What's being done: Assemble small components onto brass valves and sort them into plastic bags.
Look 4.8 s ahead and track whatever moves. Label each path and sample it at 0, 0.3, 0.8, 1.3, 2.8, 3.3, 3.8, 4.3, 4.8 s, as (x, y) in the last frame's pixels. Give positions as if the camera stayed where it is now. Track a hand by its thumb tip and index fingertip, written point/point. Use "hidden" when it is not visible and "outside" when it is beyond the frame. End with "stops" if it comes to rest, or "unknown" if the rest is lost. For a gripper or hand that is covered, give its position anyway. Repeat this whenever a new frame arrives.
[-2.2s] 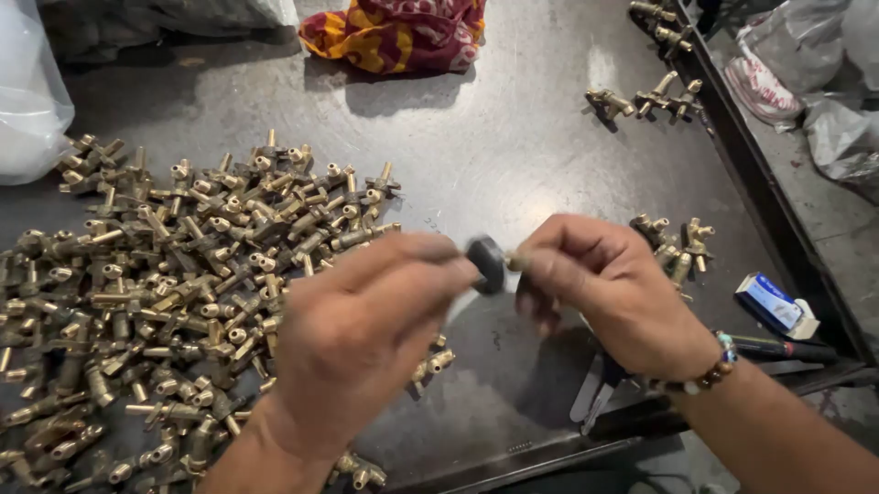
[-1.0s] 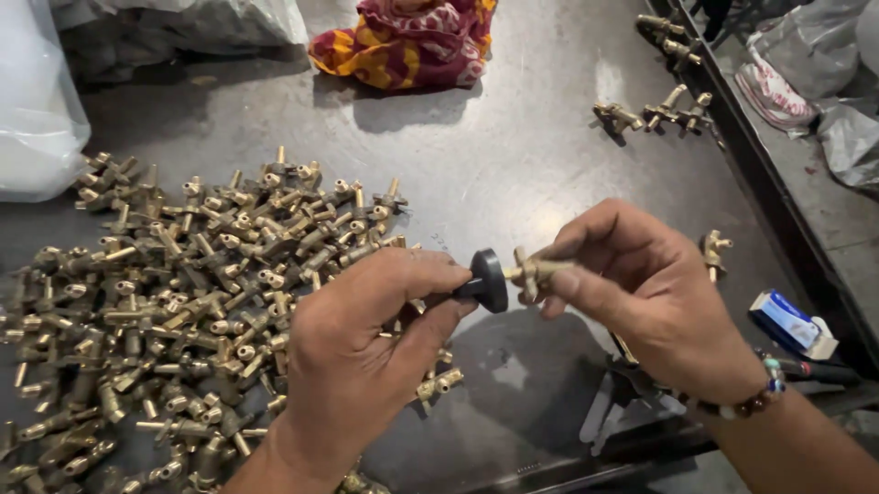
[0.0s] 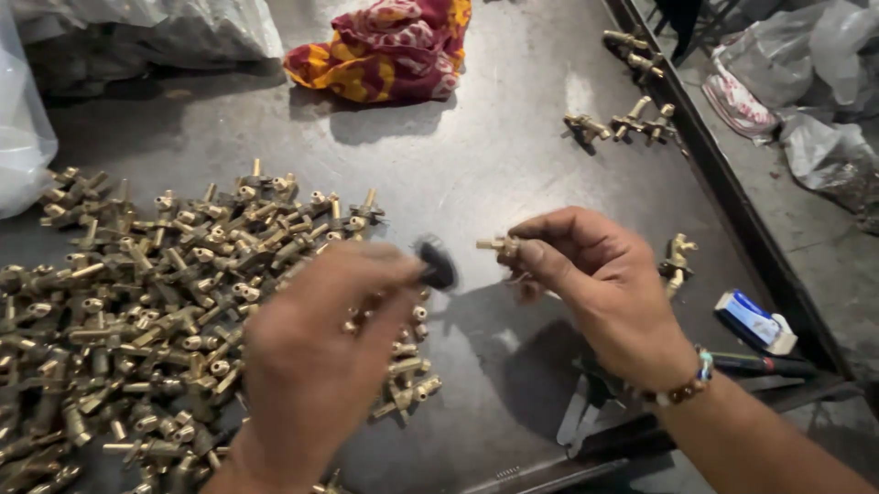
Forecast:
black plastic knob: (435, 265) (419, 253) (454, 281) (457, 281) (464, 287) (456, 294) (456, 293) (389, 250) (435, 283)
brass valve: hidden hidden (589, 231) (498, 276) hidden hidden hidden hidden hidden
brass valve: hidden hidden hidden hidden (562, 253) (486, 292) (497, 291) (459, 253) (414, 209)
left hand: (416, 286)/(406, 263) (404, 276)/(383, 255) (434, 306)/(429, 280) (438, 305)/(432, 273) (443, 304)/(438, 276) (433, 310)/(429, 285) (429, 321)/(438, 295) (375, 272)/(354, 252) (416, 308)/(413, 278)
right hand: (522, 267)/(498, 253) (580, 277)/(583, 220) (596, 223)/(585, 200) (535, 264)/(517, 255) (578, 278)/(563, 252) (492, 318)/(472, 285) (499, 296)/(478, 284) (558, 282)/(533, 226) (647, 327)/(616, 299)

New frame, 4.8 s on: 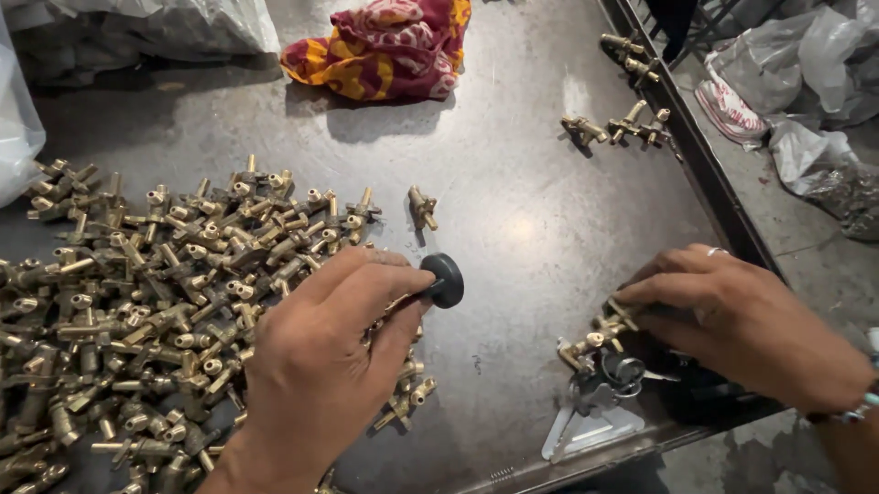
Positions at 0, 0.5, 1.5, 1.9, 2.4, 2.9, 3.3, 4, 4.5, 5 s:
black plastic knob: (441, 280) (469, 301) (399, 248) (431, 260) (458, 288) (443, 276) (442, 301) (411, 247) (423, 254) (394, 258)
brass valve: (617, 317) (507, 301) (485, 217) hidden hidden hidden hidden hidden hidden hidden
brass valve: (582, 351) (582, 351) (582, 351) (594, 338) (516, 286) (484, 283) (471, 296) (508, 235) hidden hidden
left hand: (420, 305)/(418, 274) (443, 322)/(446, 291) (389, 274)/(363, 252) (414, 283)/(400, 256) (441, 308)/(436, 269) (422, 296)/(412, 268) (420, 314)/(427, 291) (400, 274)/(385, 250) (410, 279)/(396, 249) (378, 282)/(362, 259)
right hand: (646, 327)/(616, 299) (526, 311)/(509, 284) (544, 241)/(517, 206) (605, 351)/(574, 312) (538, 277)/(535, 269) (511, 290)/(494, 270) (493, 312)/(489, 301) (524, 250)/(507, 242) (429, 417)/(388, 230) (481, 268)/(474, 189)

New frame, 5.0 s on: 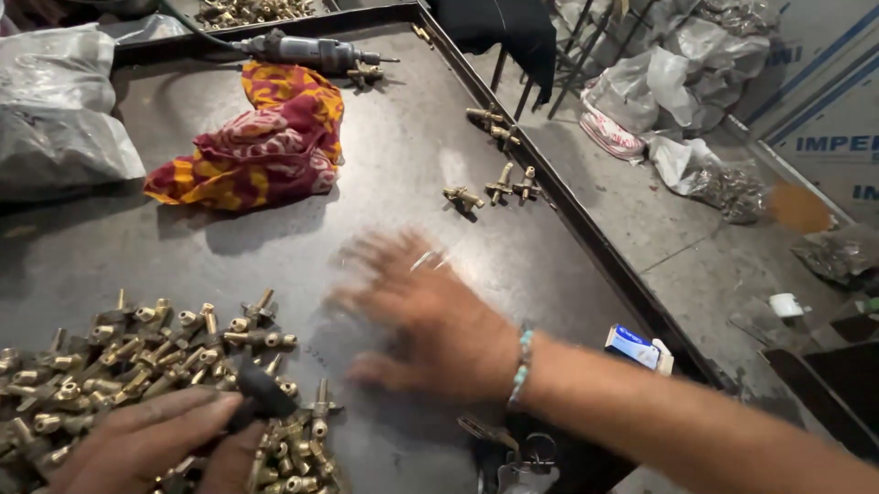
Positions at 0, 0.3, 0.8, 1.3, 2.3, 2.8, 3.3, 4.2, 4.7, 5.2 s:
black plastic knob: (264, 390) (306, 389) (315, 383) (321, 385) (281, 384) (274, 383) (273, 382) (298, 391) (289, 400) (231, 382)
brass valve: (463, 200) (463, 200) (463, 193) (451, 250) (361, 322) (357, 339) (346, 342) (329, 371) (359, 369) hidden
brass valve: (500, 185) hidden hidden hidden hidden hidden hidden hidden hidden (444, 297)
brass valve: (527, 187) (525, 192) (521, 203) (516, 216) (476, 246) stops
left hand: (248, 421)/(221, 404) (289, 424)/(273, 396) (296, 416)/(282, 387) (306, 426)/(295, 393) (269, 413)/(245, 387) (257, 411)/(242, 390) (258, 410)/(248, 389) (277, 411)/(278, 392) (272, 432)/(269, 411) (221, 409)/(190, 392)
right hand: (356, 378)/(330, 301) (428, 184)/(451, 115) (456, 164)/(475, 146) (427, 258)/(420, 244) (353, 318)/(369, 318) (354, 332)/(361, 349) (365, 311)/(348, 352) (325, 377)/(331, 375) (339, 337)/(361, 376) (457, 321)/(437, 271)

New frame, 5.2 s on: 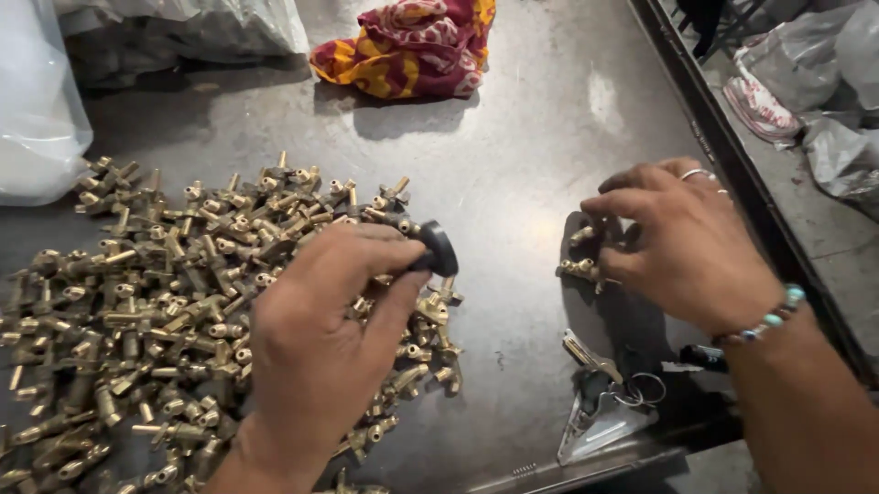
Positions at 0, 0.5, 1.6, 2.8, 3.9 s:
black plastic knob: (437, 248) (471, 273) (493, 284) (480, 277) (437, 248)
brass valve: (599, 233) (542, 239) (524, 276) (522, 335) (522, 335)
brass valve: (581, 270) hidden hidden (523, 268) hidden
left hand: (421, 271)/(407, 246) (457, 291)/(446, 269) (475, 305)/(477, 288) (463, 297)/(454, 271) (422, 270)/(412, 246)
right hand: (603, 262)/(594, 207) (562, 238)/(560, 222) (541, 268)/(534, 268) (542, 276)/(534, 255) (645, 216)/(612, 173)

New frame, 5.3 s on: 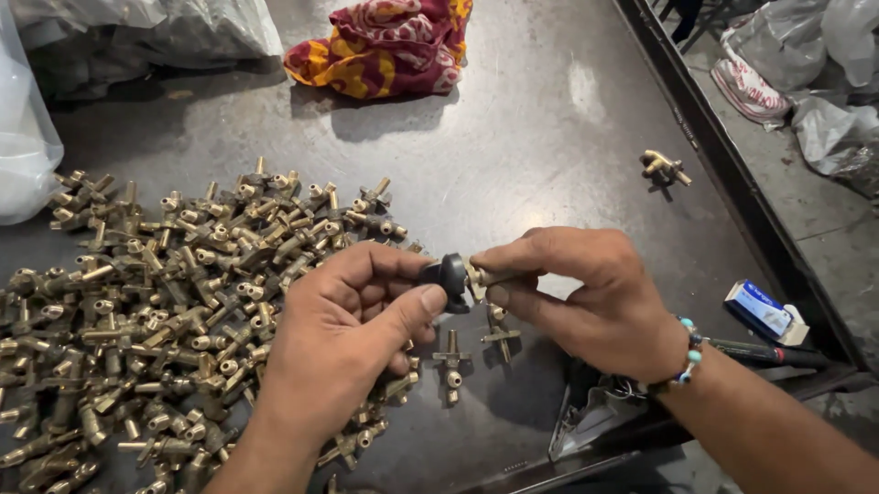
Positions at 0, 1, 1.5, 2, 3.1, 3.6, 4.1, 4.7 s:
black plastic knob: (449, 283) (462, 275) (402, 234) (450, 270) (452, 270) (452, 290) (425, 294) (467, 293)
brass valve: (665, 169) (665, 169) (665, 169) (663, 163) (494, 267) (488, 293) (477, 295) (494, 290)
left hand: (431, 296)/(430, 274) (442, 298)/(439, 265) (386, 260)/(367, 237) (435, 289)/(425, 264) (430, 294)/(424, 270) (431, 288)/(428, 274) (409, 296)/(400, 272) (446, 311)/(446, 290)
right hand: (496, 298)/(480, 264) (502, 292)/(488, 264) (513, 306)/(491, 222) (650, 172)/(673, 152) (511, 240)/(511, 261) (499, 297)/(491, 289) (480, 308)/(486, 290) (505, 289)/(491, 284)

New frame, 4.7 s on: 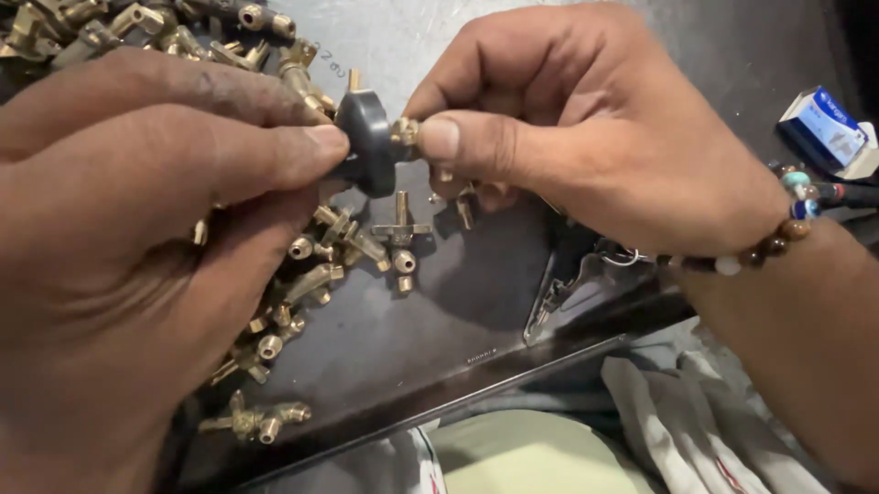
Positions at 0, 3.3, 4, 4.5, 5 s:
black plastic knob: (364, 143) (342, 95) (290, 92) (310, 103) (281, 77)
left hand: (332, 176)/(318, 133) (314, 134)/(310, 88) (280, 130)/(256, 90) (298, 137)/(286, 102) (281, 119)/(262, 82)
right hand: (433, 137)/(417, 131) (496, 7)/outside (641, 220)/outside unknown

